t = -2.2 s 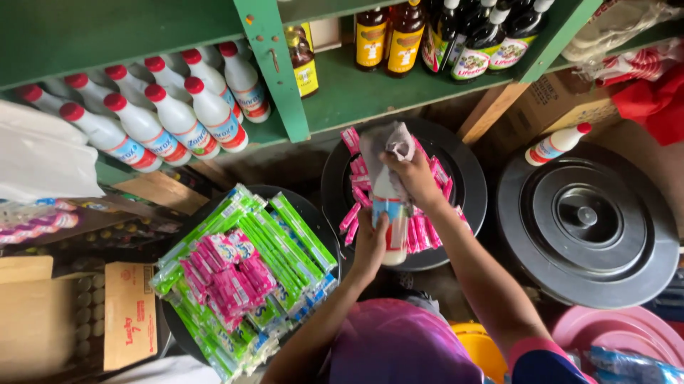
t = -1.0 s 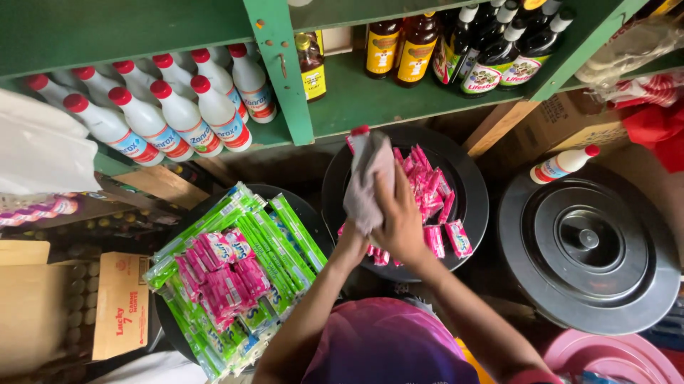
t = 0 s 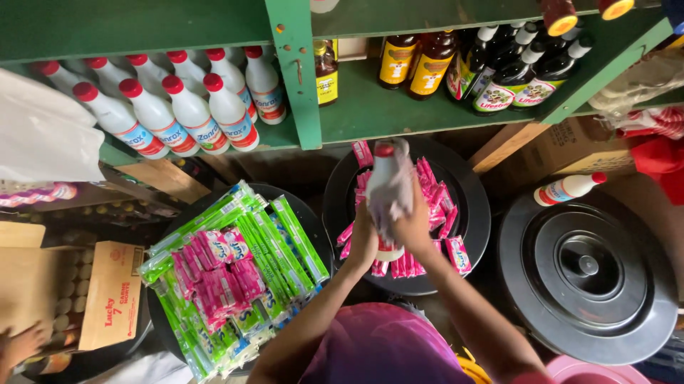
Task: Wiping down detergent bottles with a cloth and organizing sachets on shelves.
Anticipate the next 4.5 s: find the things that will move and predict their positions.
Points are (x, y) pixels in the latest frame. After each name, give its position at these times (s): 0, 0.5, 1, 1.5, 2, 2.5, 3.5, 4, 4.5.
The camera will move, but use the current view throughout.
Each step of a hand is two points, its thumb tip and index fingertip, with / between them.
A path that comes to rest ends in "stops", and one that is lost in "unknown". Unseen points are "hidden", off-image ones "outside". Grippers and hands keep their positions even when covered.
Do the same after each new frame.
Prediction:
white Zonrox bleach bottle with red cap: (383, 203) (402, 240) (362, 211) (361, 214) (275, 129) (278, 106) (267, 111) stops
grey-mauve cleaning cloth: (394, 190) (392, 201) (430, 199) (388, 186) (441, 232) (442, 255) (434, 265) (406, 260) (416, 263)
left hand: (376, 211)/(378, 198) (415, 271)/(395, 219) (382, 230)/(352, 195) (381, 229)/(352, 200) (301, 134)/(262, 123) (298, 120)/(263, 108) (272, 144)/(258, 138) (378, 365)/(380, 283) unknown
right hand: (383, 208)/(410, 165) (414, 223)/(409, 204) (426, 207)/(424, 180) (385, 188)/(395, 193) (451, 227)/(449, 220) (451, 247)/(445, 246) (443, 253)/(434, 251) (411, 249)/(407, 246) (423, 250)/(417, 250)

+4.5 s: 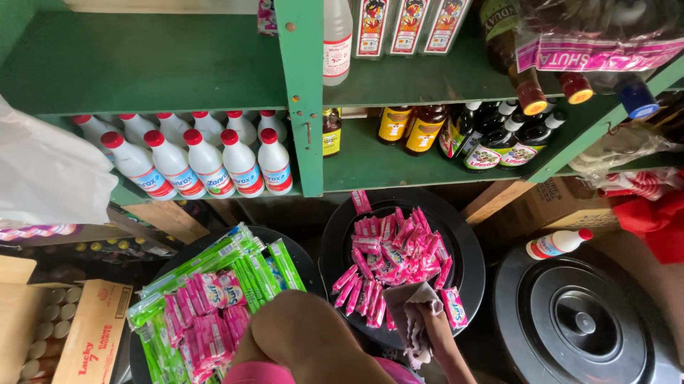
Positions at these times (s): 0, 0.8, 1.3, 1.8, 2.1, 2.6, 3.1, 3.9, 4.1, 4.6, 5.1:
grey-mauve cleaning cloth: (413, 317) (402, 312) (412, 331) (406, 320) (402, 324) (399, 326) (398, 326) (405, 335) (407, 335) (370, 302) (352, 309)
right hand: (419, 304)/(413, 303) (409, 302)/(403, 300) (409, 303)/(402, 298) (412, 306)/(404, 305) (407, 310)/(402, 307) (405, 315)/(402, 314) (407, 310)/(404, 311) (417, 321)/(409, 319) (420, 323)/(410, 321) (409, 310)/(388, 297) (377, 306)/(364, 297)

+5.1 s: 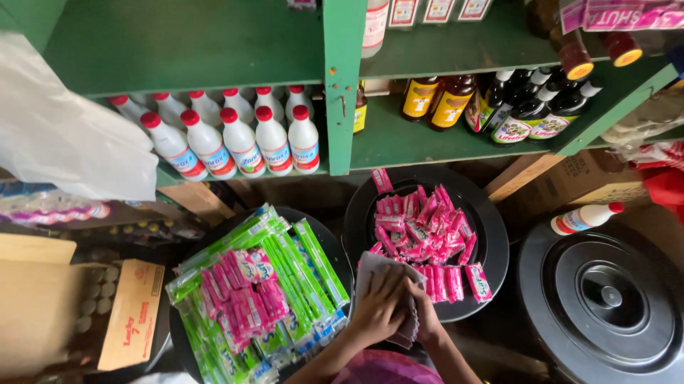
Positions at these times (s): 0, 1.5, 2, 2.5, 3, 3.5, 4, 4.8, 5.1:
white Zonrox bleach bottle with red cap: (584, 219) (584, 219) (584, 219) (584, 219) (584, 219) (584, 219) (584, 219) (564, 221) (479, 244)
grey-mauve cleaning cloth: (383, 286) (393, 283) (357, 306) (390, 335) (387, 345) (450, 317) (576, 251) (560, 245) (493, 269)
left hand: (406, 310)/(408, 280) (314, 320)/(309, 311) (261, 278)/(242, 261) (265, 281)/(250, 248) (271, 281)/(252, 245) (302, 280)/(284, 247) (345, 289)/(325, 262) (360, 281)/(349, 262) (395, 275)/(387, 258)
right hand: (408, 283)/(393, 275) (408, 256)/(393, 267) (381, 289)/(369, 293) (416, 329)/(400, 323) (417, 337)/(399, 334) (471, 304)/(462, 300) (587, 224)/(598, 232) (568, 218)/(576, 223) (493, 244)/(501, 239)

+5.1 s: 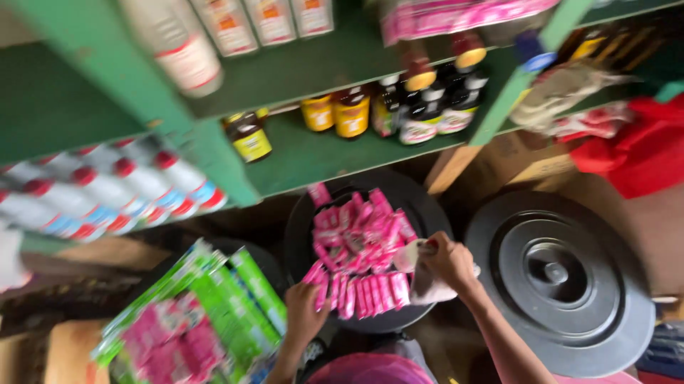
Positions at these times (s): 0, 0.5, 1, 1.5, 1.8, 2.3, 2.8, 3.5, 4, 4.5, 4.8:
white Zonrox bleach bottle with red cap: (413, 256) (282, 310) (298, 293) (337, 344) (330, 330) (352, 330) (350, 324) (358, 340) (319, 272) (367, 324) (336, 287)
grey-mauve cleaning cloth: (430, 279) (302, 325) (284, 352) (364, 268) (328, 296) (396, 314) (374, 275) (388, 263) (321, 335) (389, 243) (353, 278)
left hand: (333, 303)/(323, 286) (290, 327)/(275, 300) (289, 296)/(312, 291) (316, 325)/(340, 329) (325, 316)/(334, 305) (330, 326)/(363, 341) (347, 337)/(356, 314) (340, 313)/(360, 322) (293, 281)/(323, 265) (343, 304)/(362, 307) (328, 295)/(344, 285)
right hand: (426, 253)/(434, 247) (315, 297)/(317, 289) outside/(278, 338) (340, 280)/(357, 262) (313, 325)/(332, 275) (367, 309)/(375, 293) (350, 280)/(379, 252) (379, 263)/(372, 259) (306, 366)/(324, 308) (381, 234)/(384, 249) (333, 296)/(350, 256)

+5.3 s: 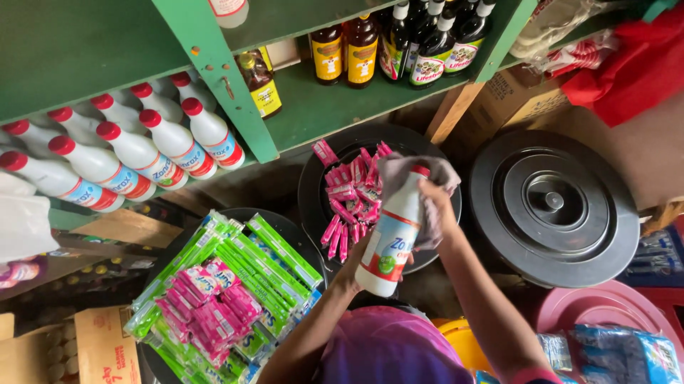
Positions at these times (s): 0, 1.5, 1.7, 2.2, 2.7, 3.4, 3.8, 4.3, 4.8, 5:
white Zonrox bleach bottle with red cap: (393, 235) (349, 198) (381, 244) (367, 227) (326, 217) (372, 257) (368, 233) (325, 195) (287, 200) (251, 218)
grey-mauve cleaning cloth: (422, 181) (433, 173) (393, 164) (375, 173) (346, 197) (373, 174) (373, 160) (338, 225) (355, 263) (356, 263)
left hand: (380, 216)/(398, 231) (355, 213)/(347, 189) (384, 259)/(390, 223) (385, 251)/(365, 221) (341, 232)/(339, 215) (364, 264)/(387, 254) (378, 246)/(371, 227) (350, 224)/(329, 201) (309, 223)/(282, 199) (273, 241)/(244, 216)
right hand: (416, 177)/(407, 174) (420, 168)/(433, 167) (401, 184)/(407, 158) (371, 176)/(392, 175) (324, 239)/(321, 176) (375, 174)/(362, 180) (356, 167)/(365, 156) (348, 249)/(335, 226) (374, 245)/(360, 241) (375, 247)/(361, 240)

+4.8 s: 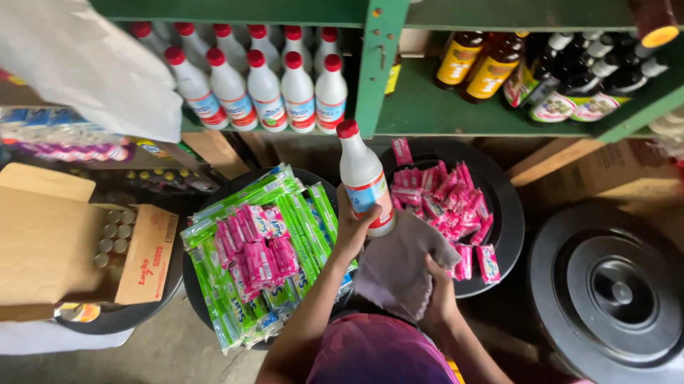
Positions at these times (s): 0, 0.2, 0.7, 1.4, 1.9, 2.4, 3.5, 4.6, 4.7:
white Zonrox bleach bottle with red cap: (330, 96) (330, 96) (330, 96) (330, 96) (330, 96) (330, 96) (330, 96) (350, 86) (348, 90)
white Zonrox bleach bottle with red cap: (364, 181) (325, 185) (259, 184) (272, 174) (334, 194) (397, 216) (372, 225) (389, 230) (388, 229)
grey-mauve cleaning cloth: (401, 265) (401, 265) (384, 265) (380, 256) (373, 236) (377, 253) (361, 267) stops
left hand: (378, 210)/(358, 179) (339, 214)/(318, 181) (279, 209)/(251, 178) (288, 200)/(264, 169) (348, 223)/(331, 182) (357, 203)/(366, 192) (317, 146)/(312, 137) (355, 123)/(337, 103) (355, 126)/(337, 109)
right hand: (428, 256)/(411, 247) (428, 258)/(412, 246) (407, 250)/(385, 246) (404, 237)/(393, 245) (365, 248)/(372, 247) (378, 257)/(385, 233) (370, 261)/(369, 256) (383, 261)/(380, 250) (381, 261)/(380, 248)

